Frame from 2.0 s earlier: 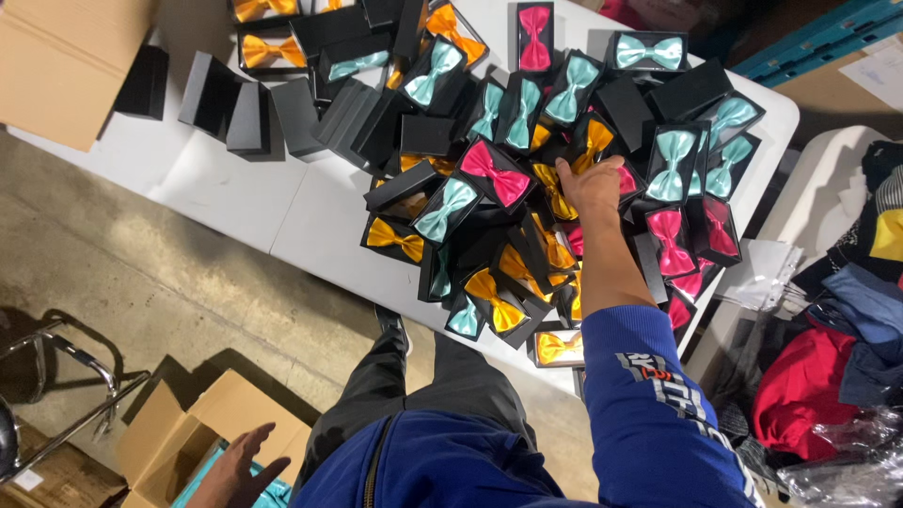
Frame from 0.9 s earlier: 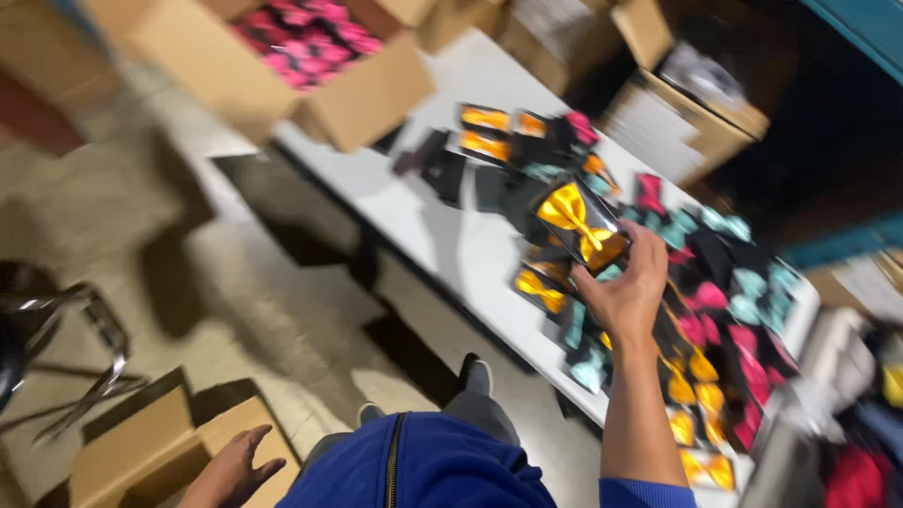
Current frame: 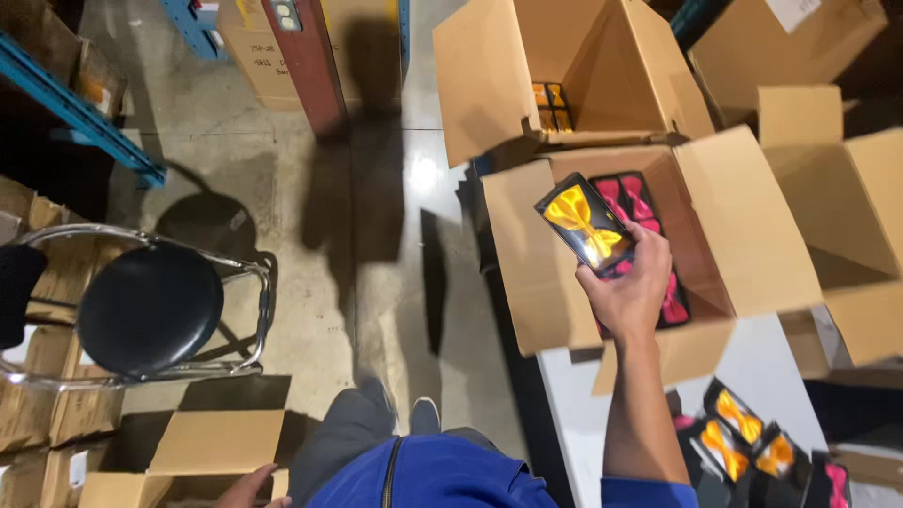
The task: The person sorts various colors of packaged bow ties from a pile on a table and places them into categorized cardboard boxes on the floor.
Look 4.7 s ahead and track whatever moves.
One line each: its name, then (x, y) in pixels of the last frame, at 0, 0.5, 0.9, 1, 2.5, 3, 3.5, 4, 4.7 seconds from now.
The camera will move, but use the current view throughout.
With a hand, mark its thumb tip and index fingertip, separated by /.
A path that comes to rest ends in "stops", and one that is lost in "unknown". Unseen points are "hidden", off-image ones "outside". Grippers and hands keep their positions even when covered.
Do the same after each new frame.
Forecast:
gold bow tie in black-lined box: (584, 223) (568, 92) (584, 33) (582, 24) (564, 82) (564, 84) (564, 84) (564, 84) hidden
left hand: (290, 495)/(280, 460) (254, 265)/(256, 244) (274, 153)/(277, 139) (275, 134)/(280, 123) unknown
right hand: (589, 268)/(628, 224) (558, 119)/(596, 91) (571, 55)/(604, 40) (568, 45)/(601, 30) (556, 92)/(574, 90) (553, 85)/(567, 90) (573, 38)/(595, 45) (527, 47)/(559, 60) (389, 356)/(398, 410)

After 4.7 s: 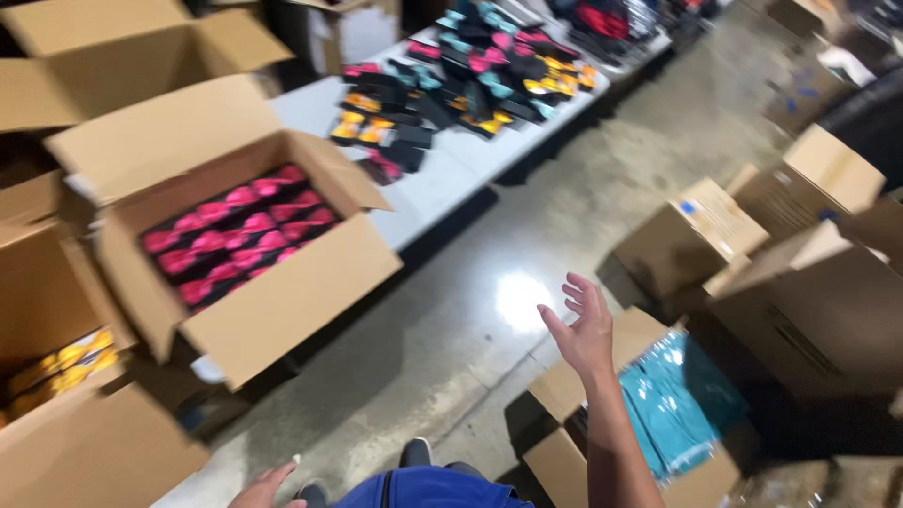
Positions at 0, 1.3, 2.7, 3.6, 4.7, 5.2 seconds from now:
gold bow tie in black-lined box: hidden hidden (523, 9) (516, 18) (529, 14) (371, 166)
left hand: (301, 499)/(292, 466) (504, 212)/(489, 202) (568, 170)/(542, 177) (604, 197)/(578, 210) (597, 304)/(572, 327) (585, 369)/(572, 388)
right hand: (540, 307)/(567, 277) (655, 86)/(664, 70) (550, 18)/(542, 9) (516, 32)/(514, 24) (536, 32)/outside (391, 162)/(356, 138)

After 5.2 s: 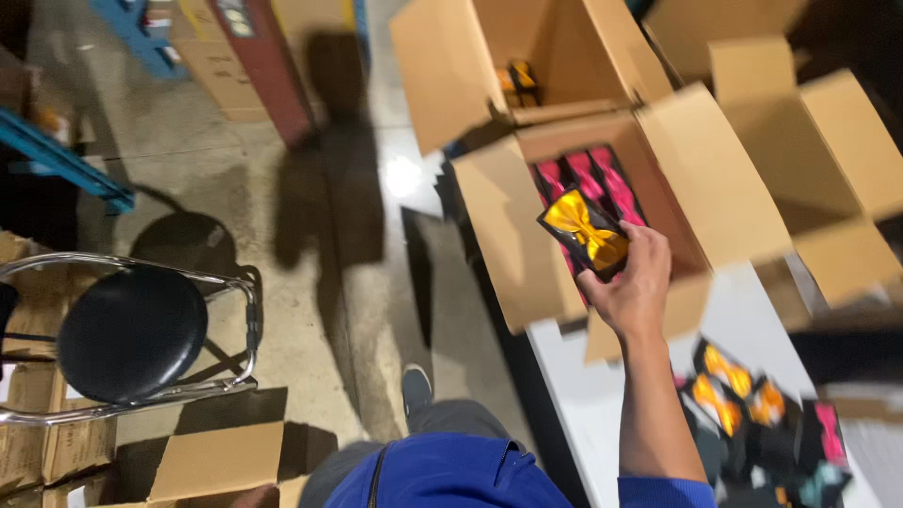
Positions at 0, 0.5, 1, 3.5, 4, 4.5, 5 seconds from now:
gold bow tie in black-lined box: (584, 230) (492, 39) outside (536, 84) (536, 84) hidden hidden
left hand: (291, 503)/(287, 476) (271, 350)/(257, 328) (233, 171)/(234, 149) unknown
right hand: (594, 271)/(625, 222) (500, 80)/(518, 32) (512, 12)/outside (527, 40)/(549, 41) (517, 20)/(555, 19) (430, 261)/(457, 296) outside

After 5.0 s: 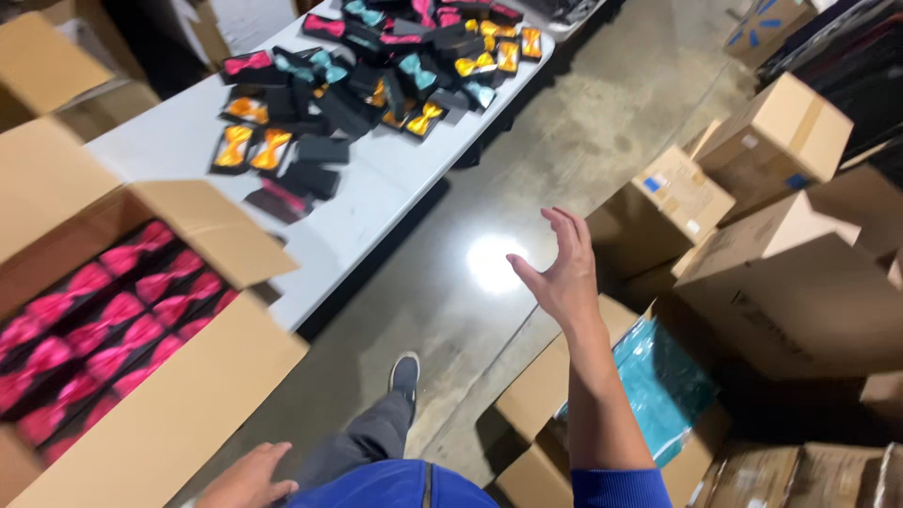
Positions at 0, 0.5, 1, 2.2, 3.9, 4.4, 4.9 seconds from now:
orange bow tie in white-lined box: hidden hidden hidden (438, 36) (301, 12) outside outside
left hand: (297, 481)/(290, 438) (404, 289)/(394, 264) (480, 213)/(458, 204) (540, 207)/(510, 217) unknown
right hand: (514, 254)/(543, 212) (604, 116)/(626, 85) (605, 9)/outside (459, 20)/(452, 7) outside (49, 328)/outside outside

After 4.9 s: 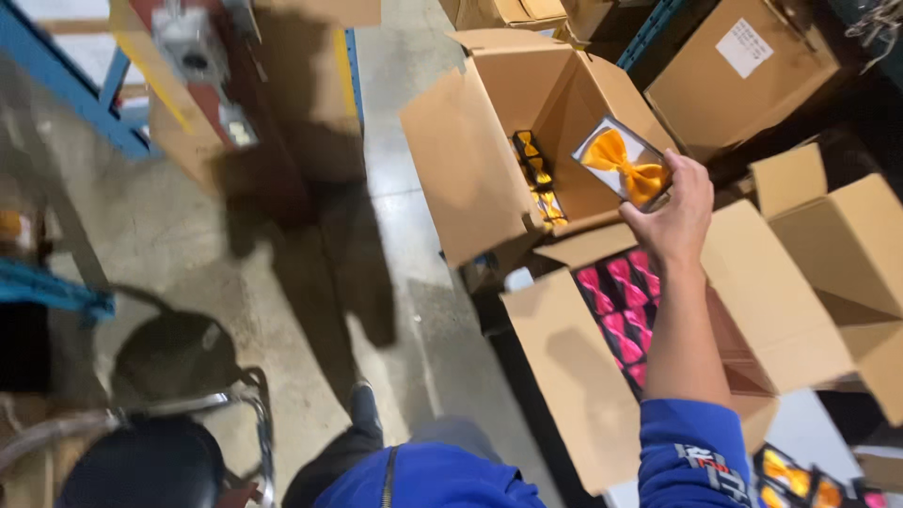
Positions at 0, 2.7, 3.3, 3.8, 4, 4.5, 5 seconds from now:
orange bow tie in white-lined box: (624, 164) (526, 95) hidden hidden hidden hidden hidden
left hand: (287, 468)/(257, 456) (363, 170)/(373, 163) (330, 174)/(349, 177) (397, 278)/(412, 269) (397, 342)/(429, 342) (498, 473)/(525, 472) outside
right hand: (626, 205)/(665, 153) (590, 153)/(619, 159) (579, 113)/(633, 114) outside outside outside outside

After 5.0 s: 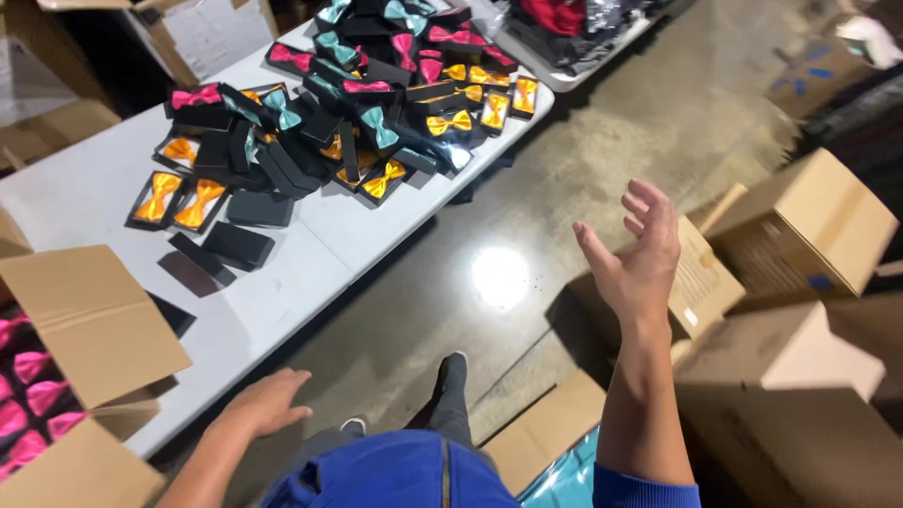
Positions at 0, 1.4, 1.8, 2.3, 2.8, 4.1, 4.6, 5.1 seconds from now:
orange bow tie in white-lined box: hidden (442, 45) (439, 62) (430, 79) outside outside outside outside
left hand: (312, 417)/(311, 377) (465, 271)/(435, 273) (503, 246)/(472, 252) (515, 265)/(484, 275) (508, 272)/(475, 277) outside outside outside
right hand: (580, 228)/(629, 189) (471, 35)/(468, 11) (457, 67)/(449, 48) (444, 87)/(442, 74) (450, 11)/outside outside outside outside

